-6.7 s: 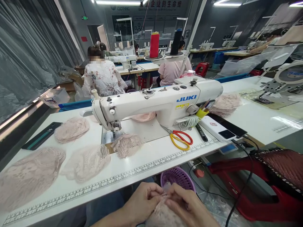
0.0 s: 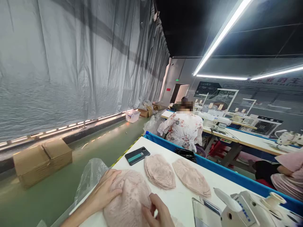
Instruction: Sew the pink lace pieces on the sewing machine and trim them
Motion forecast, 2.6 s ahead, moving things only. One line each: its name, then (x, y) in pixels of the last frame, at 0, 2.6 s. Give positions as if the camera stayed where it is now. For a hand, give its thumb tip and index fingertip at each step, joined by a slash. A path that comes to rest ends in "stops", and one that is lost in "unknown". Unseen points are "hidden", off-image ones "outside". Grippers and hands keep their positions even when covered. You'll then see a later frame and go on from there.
pale pink mesh fabric piece: (128, 199) (149, 147)
right hand: (143, 206)/(150, 209) (162, 136)/(160, 133)

